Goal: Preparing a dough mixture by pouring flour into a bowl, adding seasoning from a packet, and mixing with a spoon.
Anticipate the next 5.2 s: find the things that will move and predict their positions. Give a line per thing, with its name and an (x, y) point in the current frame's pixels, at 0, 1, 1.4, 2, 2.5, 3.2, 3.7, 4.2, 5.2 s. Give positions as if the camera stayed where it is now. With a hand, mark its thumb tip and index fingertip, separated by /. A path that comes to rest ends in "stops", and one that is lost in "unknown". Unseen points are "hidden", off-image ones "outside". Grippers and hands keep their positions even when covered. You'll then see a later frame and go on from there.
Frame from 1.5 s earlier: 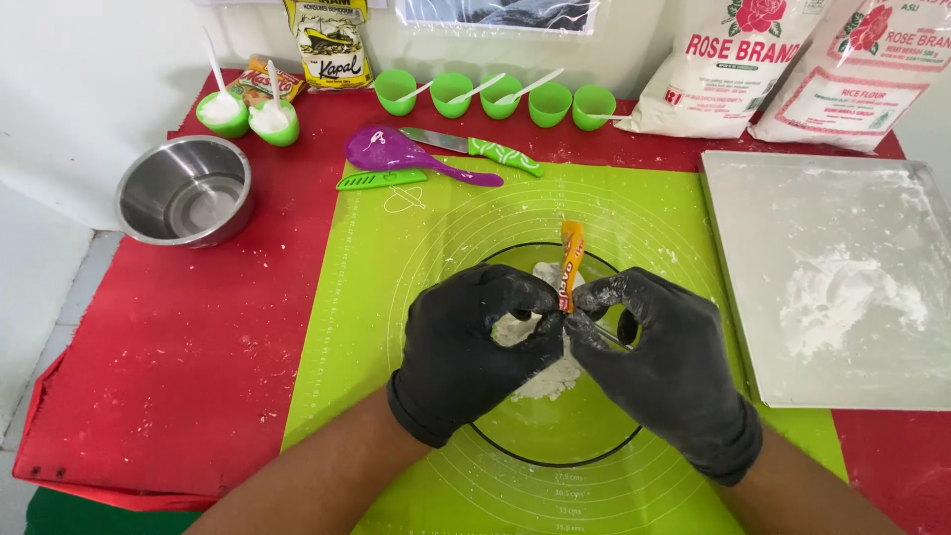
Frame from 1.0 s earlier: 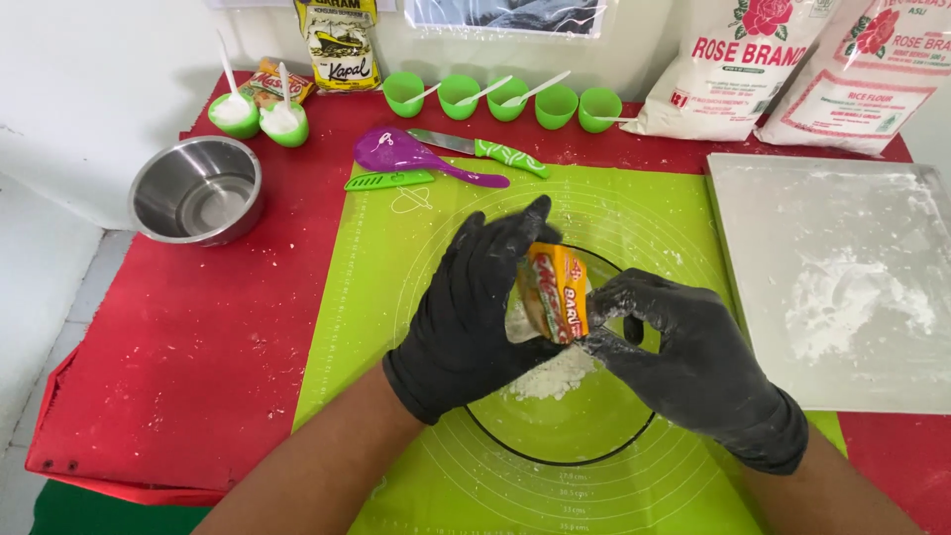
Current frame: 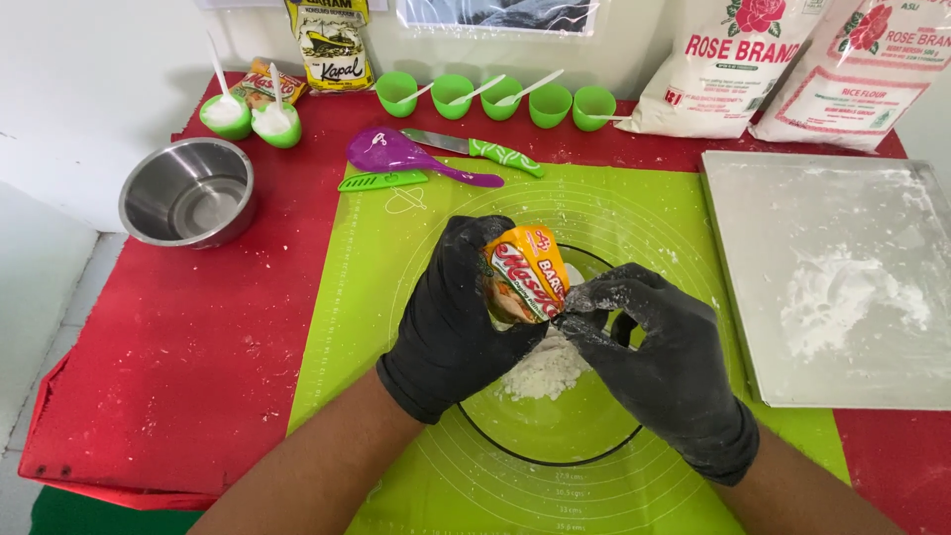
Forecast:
yellow Masako seasoning packet: (525, 275) (492, 247) (484, 240) (483, 241) (484, 246) (541, 284) (560, 288) (554, 284) (552, 287)
white plastic spoon: (574, 276) (574, 276) (574, 276) (587, 319) (592, 297) (581, 318) stops
metal spoon: (603, 329) (603, 329) (587, 317) (602, 350) stops
left hand: (547, 316)/(498, 239) (521, 293)/(456, 204) (518, 286)/(462, 198) (519, 286)/(460, 199) (504, 276)/(467, 197) (518, 283)/(546, 239) (521, 264)/(565, 249) (520, 267)/(555, 241) (530, 280)/(551, 249)
right hand: (568, 320)/(573, 308) (614, 306)/(617, 278) (620, 338)/(618, 316) (599, 342)/(624, 320) (631, 307)/(623, 312) (619, 325)/(610, 339) stops

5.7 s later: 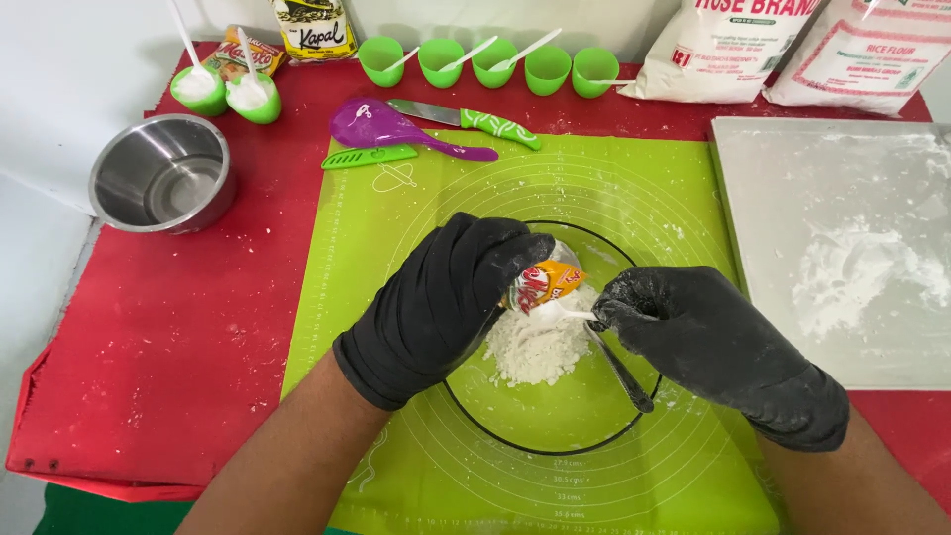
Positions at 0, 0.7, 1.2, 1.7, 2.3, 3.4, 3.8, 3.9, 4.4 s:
yellow Masako seasoning packet: (544, 281) (542, 279) (539, 275) (544, 283) (485, 225) (525, 282) (542, 264) (549, 261) (560, 296)
white plastic spoon: (571, 314) (571, 314) (571, 314) (573, 315) (597, 311) (605, 347) stops
left hand: (521, 274)/(543, 242) (517, 273)/(542, 240) (517, 274)/(540, 232) (521, 286)/(542, 238) (505, 273)/(465, 177) (515, 328)/(558, 252) (520, 293)/(529, 257) (521, 289)/(524, 265) (560, 260)/(550, 240)
right hand: (617, 316)/(608, 325) (612, 316)/(605, 328) (614, 317)/(604, 327) (613, 315)/(606, 327) (643, 317)/(615, 305) (596, 290)/(598, 229) (610, 244)/(608, 223) (619, 236)/(617, 225) (601, 253)/(599, 220)

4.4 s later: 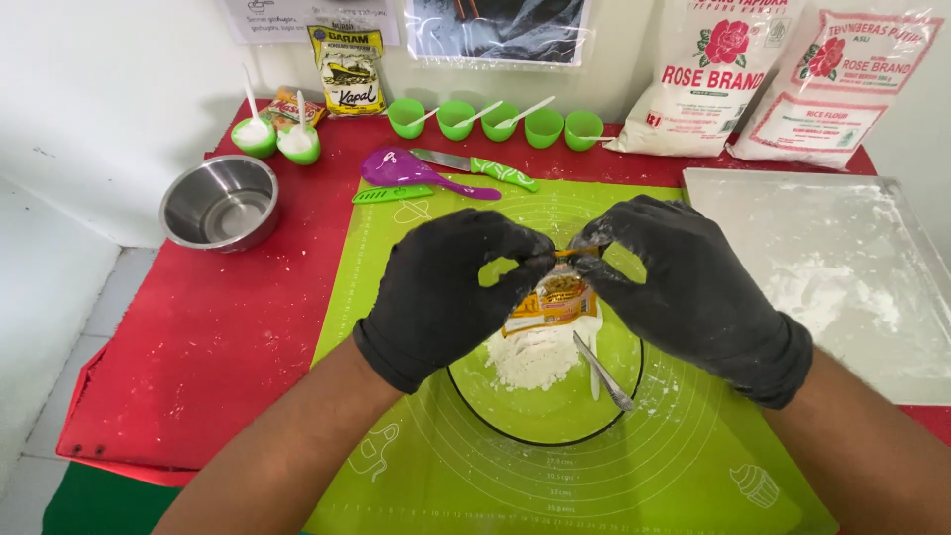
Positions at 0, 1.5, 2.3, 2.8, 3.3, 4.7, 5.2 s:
yellow Masako seasoning packet: (551, 294) (579, 287) (576, 292) (580, 289) stops
left hand: (550, 263)/(543, 248) (538, 299)/(523, 285) stops
right hand: (584, 263)/(582, 238) (624, 298)/(632, 289) (620, 299)/(633, 293) (626, 295)/(642, 293) (620, 292)/(637, 295) (623, 293)/(637, 290) (595, 311)/(599, 285)

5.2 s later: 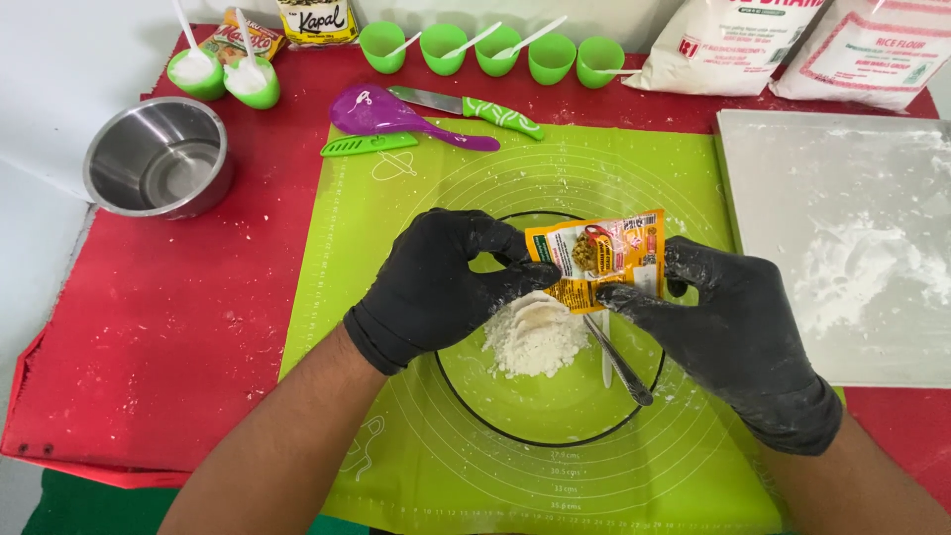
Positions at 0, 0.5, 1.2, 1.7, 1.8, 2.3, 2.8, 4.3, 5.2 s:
yellow Masako seasoning packet: (597, 260) (594, 268) (598, 263) (606, 268) (607, 268) (600, 265) (602, 266) (647, 166) (278, 27)
left hand: (550, 277)/(529, 262) (546, 276)/(525, 263) (550, 280)/(531, 264) (563, 287)/(549, 261) (561, 284)/(544, 263) (553, 275)/(536, 258) (551, 275)/(533, 259) (425, 184)/(435, 140) (324, 217)/(326, 175)
right hand: (612, 292)/(616, 260) (600, 298)/(604, 254) (610, 290)/(612, 252) (624, 293)/(640, 261) (623, 296)/(632, 254) (613, 293)/(616, 254) (610, 292)/(611, 254) (711, 172)/(717, 164) outside

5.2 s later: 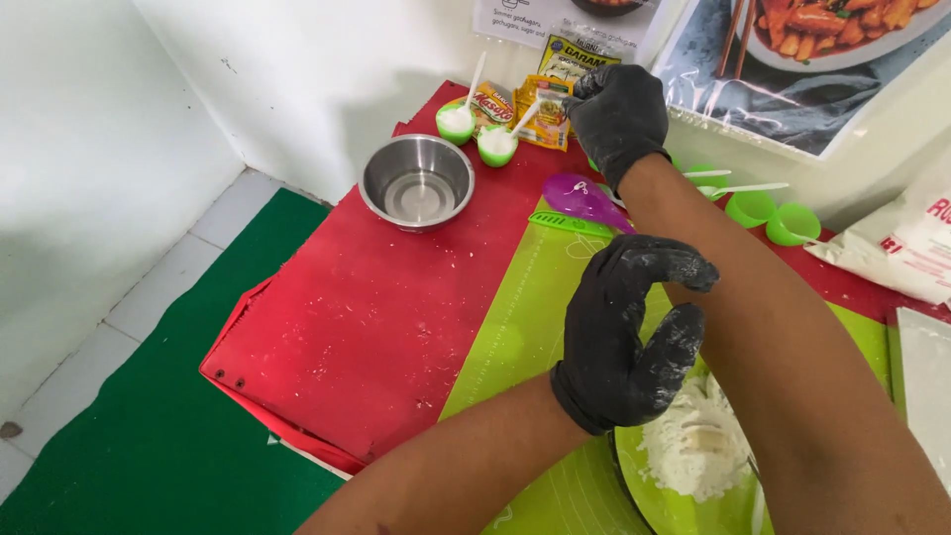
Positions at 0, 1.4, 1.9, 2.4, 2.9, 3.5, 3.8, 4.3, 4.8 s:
white plastic spoon: (759, 498) (759, 498) (763, 501) (800, 492) (900, 475) (868, 413) (841, 301) (665, 124) (890, 133)
left hand: (689, 311)/(698, 280) (682, 273)/(687, 259) (688, 280)/(696, 263) (682, 275)/(687, 254) (696, 287)/(702, 268) (695, 282)/(703, 258) (626, 227)/(647, 211) (467, 170)/(490, 141) (519, 190)/(544, 164)
right hand: (564, 98)/(583, 89) (817, 413)/(800, 402) (783, 508)/(768, 512) outside/(791, 512) (913, 486)/(936, 490) (919, 424)/(913, 414) (883, 296)/(882, 321) (687, 110)/(711, 121) (938, 105)/outside

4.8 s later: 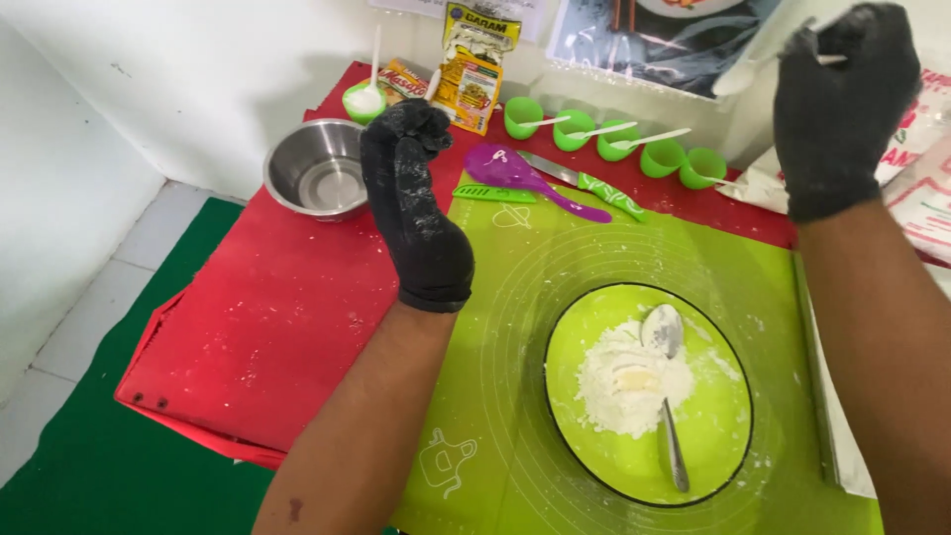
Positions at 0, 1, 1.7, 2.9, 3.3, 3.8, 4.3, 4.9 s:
white plastic spoon: (765, 62) (684, 150) (694, 145) stops
metal spoon: (666, 398) (666, 398) (666, 398) (666, 398) (666, 398) (664, 370) (697, 386) (714, 355)
stainless steel bowl: (322, 169) (322, 169) (322, 169) (494, 196) (608, 220) (620, 222) (627, 232) (630, 250)
left hand: (404, 150)/(425, 120) (472, 155)/(475, 131) (208, 119)/(203, 107) (433, 135)/(454, 157) (557, 149)/(561, 175) (582, 175)/(585, 159) (573, 215)/(599, 161) (594, 190)/(598, 209)
right hand: (801, 30)/(820, 41) (712, 114)/(738, 130) (432, 194)/(427, 195) (564, 181)/(548, 201) (702, 227)/(686, 225) (687, 457)/(671, 460) (758, 453)/(725, 417) (759, 364)/(759, 349)

